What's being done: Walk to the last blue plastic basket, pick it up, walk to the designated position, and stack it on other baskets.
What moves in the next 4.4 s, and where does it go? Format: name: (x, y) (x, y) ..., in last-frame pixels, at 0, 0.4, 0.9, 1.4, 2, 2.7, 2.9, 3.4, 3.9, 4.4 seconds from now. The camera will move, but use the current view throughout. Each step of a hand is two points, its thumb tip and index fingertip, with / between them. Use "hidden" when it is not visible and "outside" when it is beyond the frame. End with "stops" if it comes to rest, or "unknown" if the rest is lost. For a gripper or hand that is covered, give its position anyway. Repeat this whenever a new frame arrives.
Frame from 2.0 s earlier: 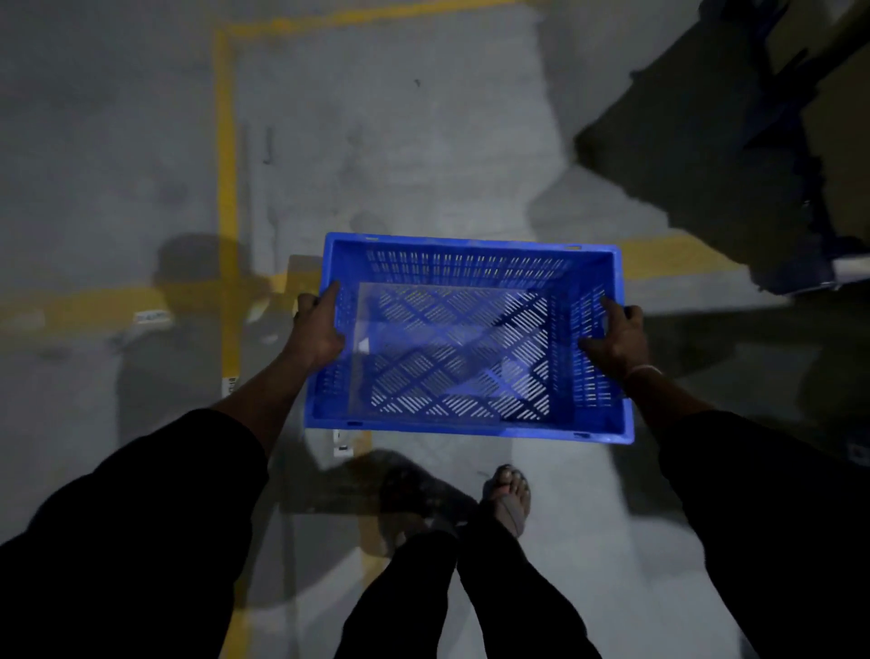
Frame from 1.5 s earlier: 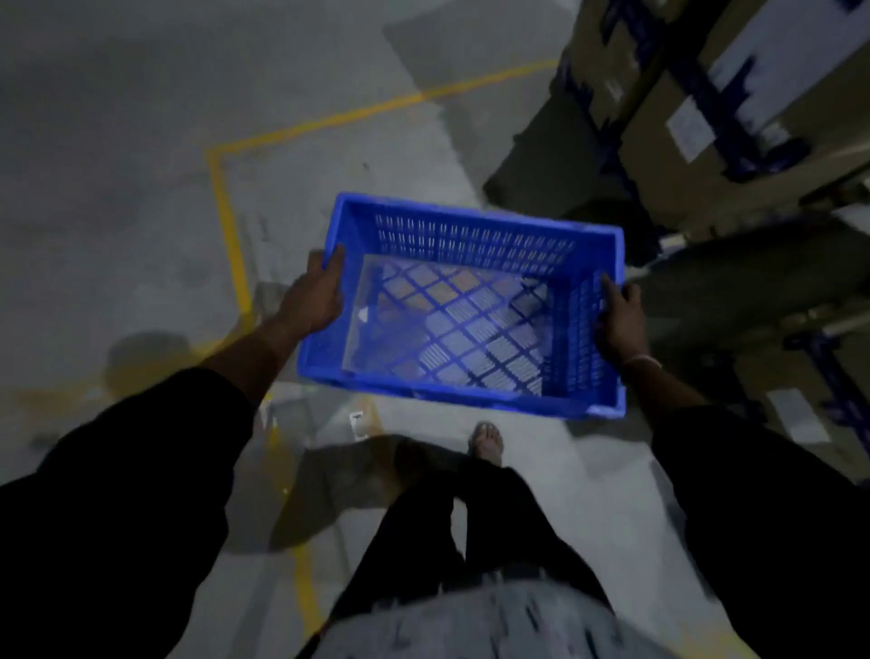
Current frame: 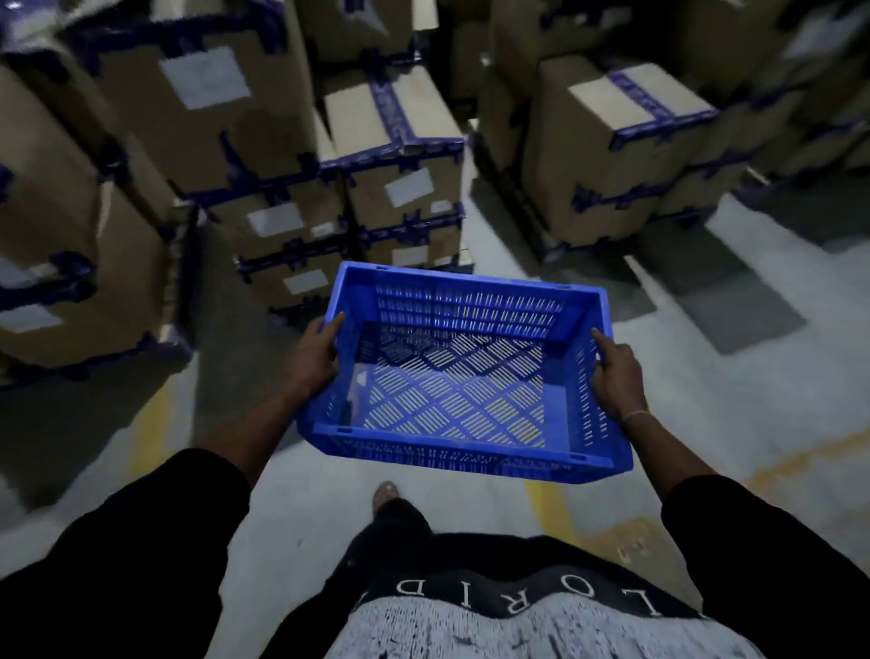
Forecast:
blue plastic basket: (465, 376) (554, 332) (642, 272) (755, 250) outside outside outside outside outside outside
left hand: (335, 359)/(340, 317) (446, 292)/(463, 253) (553, 208)/(580, 184) (678, 178)/(708, 158) (827, 147)/(856, 131) outside outside outside outside outside
right hand: (600, 365)/(597, 336) (692, 359)/(698, 335) (769, 336)/(791, 314) outside outside outside outside outside outside outside

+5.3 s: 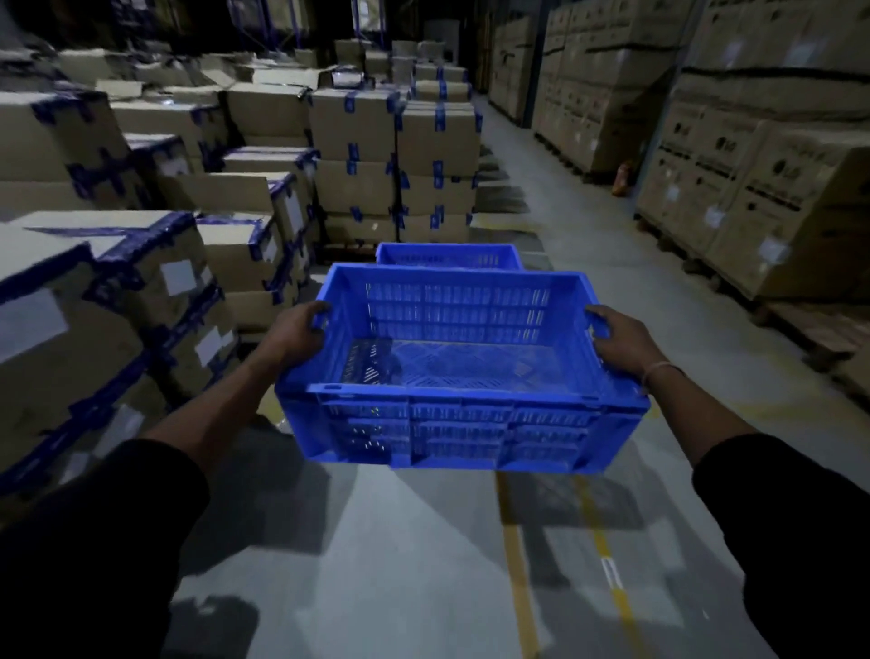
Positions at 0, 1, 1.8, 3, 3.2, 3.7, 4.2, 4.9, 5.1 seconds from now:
blue plastic basket: (459, 367) (459, 250) (453, 245) (454, 231) (452, 231) (449, 233) (446, 235) (450, 233) (454, 231)
left hand: (316, 331)/(326, 308) (375, 219)/(375, 204) (376, 213)/(375, 197) (500, 234)/(477, 240) (501, 232)/(480, 241) (502, 230)/(483, 238) (498, 235)/(478, 238) (430, 240)/(406, 231) (428, 222)/(416, 213)
right hand: (597, 341)/(591, 308) (536, 220)/(533, 206) (525, 213)/(527, 199) (566, 225)/(564, 229) (563, 251)/(554, 266) (538, 254)/(524, 257) (511, 194)/(512, 199) (434, 219)/(457, 243) (432, 221)/(457, 241)

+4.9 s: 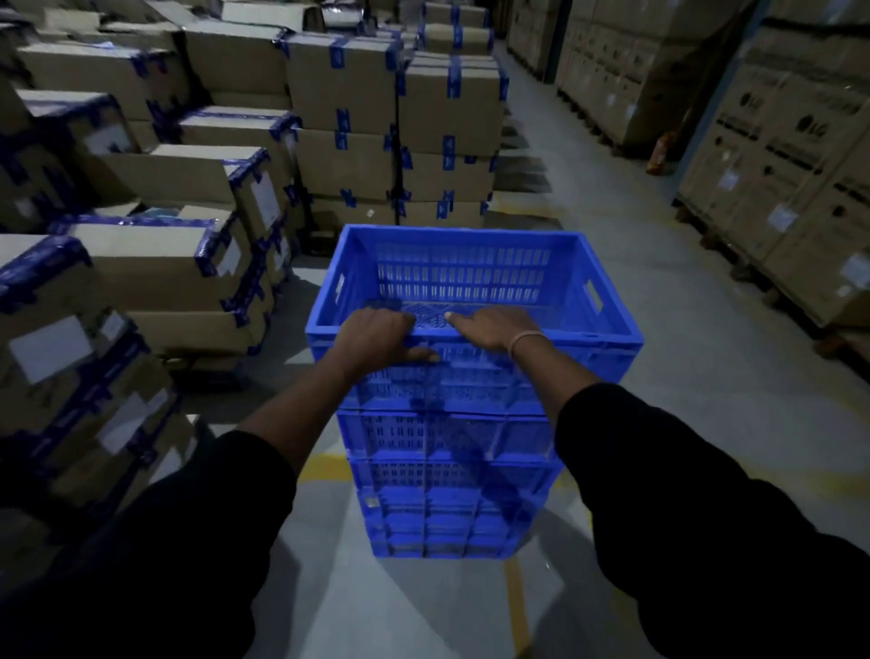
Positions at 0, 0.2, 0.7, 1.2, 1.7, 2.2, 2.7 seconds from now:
left hand: (435, 357)/(394, 334) (433, 334)/(412, 303) (316, 350)/(354, 364) (366, 265)/(351, 247) (395, 307)/(369, 274) (374, 322)/(371, 284) (373, 253)/(343, 211)
right hand: (445, 316)/(482, 352) (441, 320)/(483, 353) (447, 316)/(476, 332) (449, 319)/(482, 340) (563, 320)/(590, 294) (563, 318)/(597, 287) (577, 263)/(618, 227)

